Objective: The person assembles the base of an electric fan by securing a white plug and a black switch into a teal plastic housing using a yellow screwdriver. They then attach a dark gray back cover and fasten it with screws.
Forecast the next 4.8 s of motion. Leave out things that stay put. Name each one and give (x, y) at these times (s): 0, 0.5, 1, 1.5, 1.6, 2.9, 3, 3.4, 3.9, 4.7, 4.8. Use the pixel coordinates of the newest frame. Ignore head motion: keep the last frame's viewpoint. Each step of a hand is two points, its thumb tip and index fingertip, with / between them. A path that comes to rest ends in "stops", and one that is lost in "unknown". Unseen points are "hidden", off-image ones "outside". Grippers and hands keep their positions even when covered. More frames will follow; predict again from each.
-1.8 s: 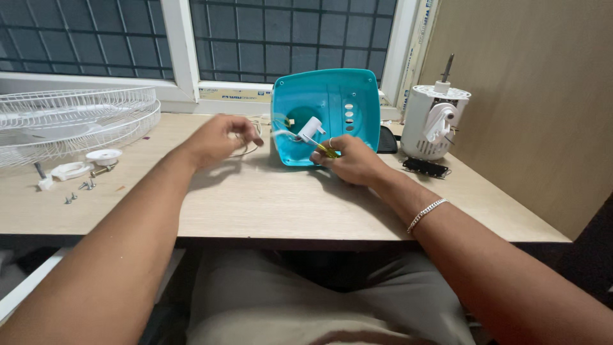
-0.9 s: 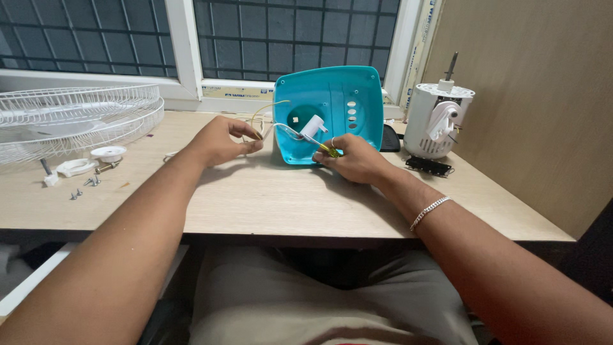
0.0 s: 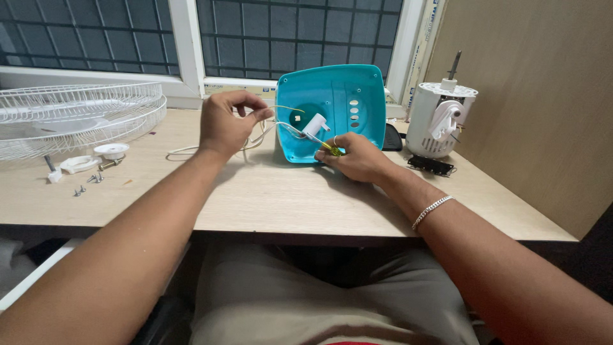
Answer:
teal plastic fan base housing: (330, 114) (331, 114) (331, 114) (330, 114) (327, 114) (296, 110) stops
yellow screwdriver: (327, 146) (327, 146) (332, 135) (391, 110) (392, 110) (366, 154) (364, 159) (368, 173) stops
black push-button switch: (430, 166) (430, 166) (430, 166) (430, 166) (430, 166) (430, 166) (430, 166) (430, 166) (397, 148) (343, 118) (336, 117)
white power cord with plug: (262, 131) (280, 128) (268, 131) (271, 123) (269, 124) (223, 142) stops
left hand: (273, 112)/(266, 109) (287, 125)/(280, 123) (274, 99)/(258, 94) (296, 135)/(268, 107) (292, 135)/(265, 106) (259, 105)/(252, 106) (258, 105)/(252, 105) (255, 104)/(250, 105) (299, 120)/(297, 116) (327, 107)/(317, 105) (327, 111)/(309, 103)
right hand: (316, 158)/(325, 152) (316, 159)/(322, 155) (321, 143)/(324, 146) (381, 111)/(382, 121) (380, 111)/(382, 116) (354, 158)/(364, 155) (351, 157)/(364, 157) (373, 144)/(369, 141) (412, 165)/(410, 160) (352, 93)/(353, 96) (351, 92)/(350, 99)

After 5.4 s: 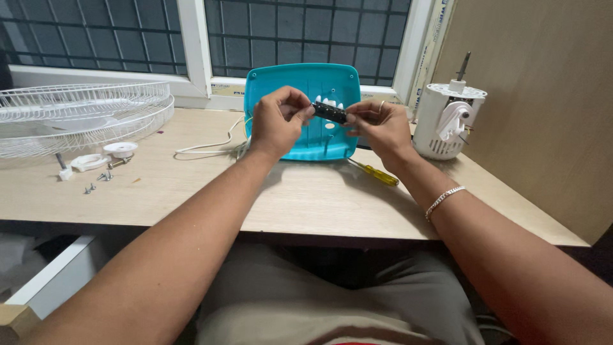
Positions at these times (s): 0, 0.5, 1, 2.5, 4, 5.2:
black push-button switch: (329, 112) (330, 115) (368, 95) (339, 112) (341, 114) (344, 115)
left hand: (312, 111)/(309, 106) (320, 112)/(313, 109) (333, 142)/(331, 130) (320, 115)/(320, 112) (339, 119)/(311, 73) (317, 104)/(317, 62)
right hand: (348, 118)/(346, 112) (337, 130)/(334, 114) (370, 98)/(367, 95) (340, 121)/(343, 121) (341, 119)/(345, 116) (349, 121)/(352, 105)

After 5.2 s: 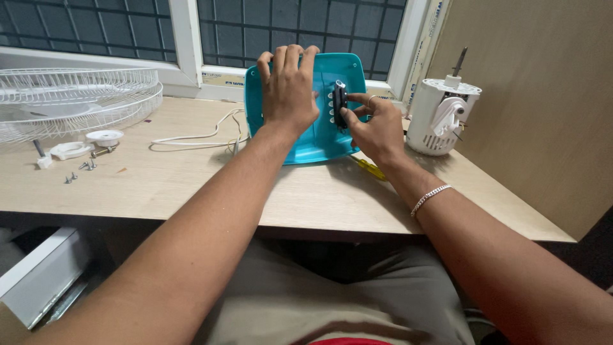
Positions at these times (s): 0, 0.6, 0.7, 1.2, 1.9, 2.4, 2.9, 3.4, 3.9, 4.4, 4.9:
small metal screw: (68, 180) (68, 180) (68, 180) (68, 180) (68, 180) (68, 180) (68, 180) (68, 180) (68, 180) (160, 144) (245, 110)
left hand: (312, 94)/(313, 50) (337, 99)/(312, 52) (337, 99)/(312, 52) (340, 103)/(311, 53) (338, 104)/(311, 54) (340, 101)/(314, 50) (323, 81)/(316, 56) (282, 82)/(278, 62) (68, 140)/(63, 123) (81, 186)/(56, 172) (88, 153)/(77, 143)
right hand: (344, 112)/(347, 96) (342, 111)/(347, 105) (342, 111)/(347, 106) (340, 110)/(344, 105) (356, 110)/(350, 101) (365, 95)/(362, 94) (381, 95)/(378, 99) (343, 89)/(340, 87) (171, 164)/(174, 166) (162, 185)/(158, 181) (182, 169)/(180, 169)

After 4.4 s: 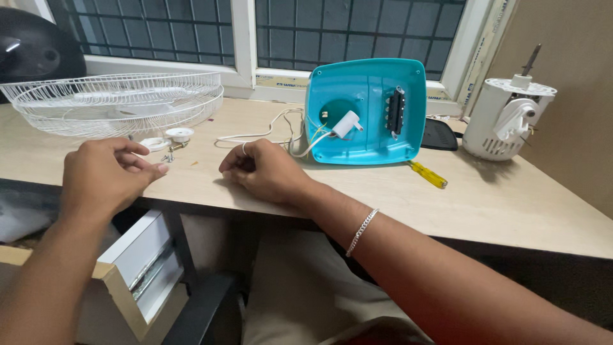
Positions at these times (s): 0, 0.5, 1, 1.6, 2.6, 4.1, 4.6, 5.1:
small metal screw: (227, 139) (304, 109) (385, 78) (410, 99) (398, 96) (402, 89) stops
left hand: (162, 173)/(143, 160) (170, 144)/(162, 136) (383, 68)/(373, 67) (379, 82)/(385, 48) (378, 91)/(381, 58) (371, 88)/(379, 56) (355, 81)/(377, 55) (354, 73)/(378, 58)
right hand: (228, 176)/(225, 172) (247, 162)/(244, 162) (390, 79)/(387, 72) (412, 99)/(414, 95) (398, 92)/(402, 87) (443, 125)/(433, 117) (420, 160)/(417, 149) (420, 156)/(423, 154)

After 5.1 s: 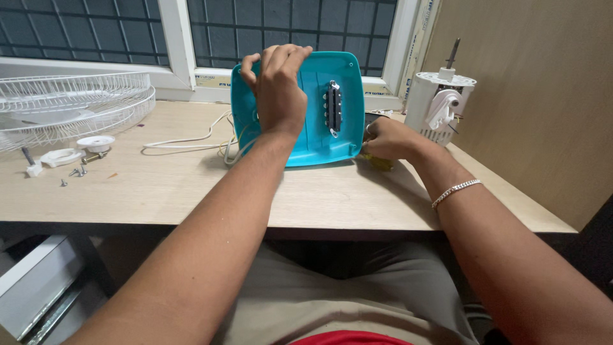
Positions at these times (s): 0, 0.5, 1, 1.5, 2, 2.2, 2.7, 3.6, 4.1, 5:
yellow screwdriver: (374, 161) (378, 131) (389, 88) (401, 64) (374, 70) (374, 70) (373, 70) (367, 67) (363, 68) (358, 71)
left hand: (287, 69)/(309, 53) (286, 74)/(304, 46) (309, 76)/(325, 65) (334, 91)/(334, 80) (331, 90)/(332, 87) stops
right hand: (362, 150)/(365, 147) (378, 123)/(369, 115) (394, 84)/(393, 60) (380, 65)/(399, 51) (357, 71)/(387, 51) (358, 71)/(388, 54) (357, 72)/(387, 54) (364, 66)/(377, 40) (364, 66)/(371, 52) (364, 65)/(371, 43)

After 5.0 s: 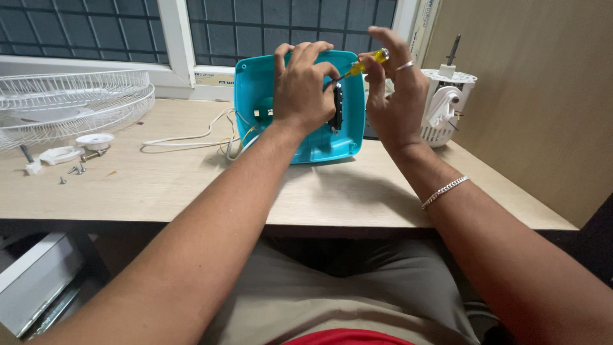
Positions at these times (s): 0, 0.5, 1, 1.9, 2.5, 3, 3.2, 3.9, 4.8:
left hand: (330, 86)/(334, 82) (330, 85)/(335, 82) (329, 87)/(335, 82) (328, 84)/(334, 81) (328, 85)/(332, 81) (324, 85)/(330, 55) (323, 86)/(328, 54) (323, 85)/(327, 56) (323, 85)/(327, 59)
right hand: (368, 60)/(375, 36) (365, 59)/(372, 30) (369, 55)/(378, 26) (357, 61)/(364, 49) (361, 59)/(371, 49) (359, 59)/(370, 55) (365, 61)/(375, 48) (362, 64)/(371, 48) (355, 64)/(371, 60)

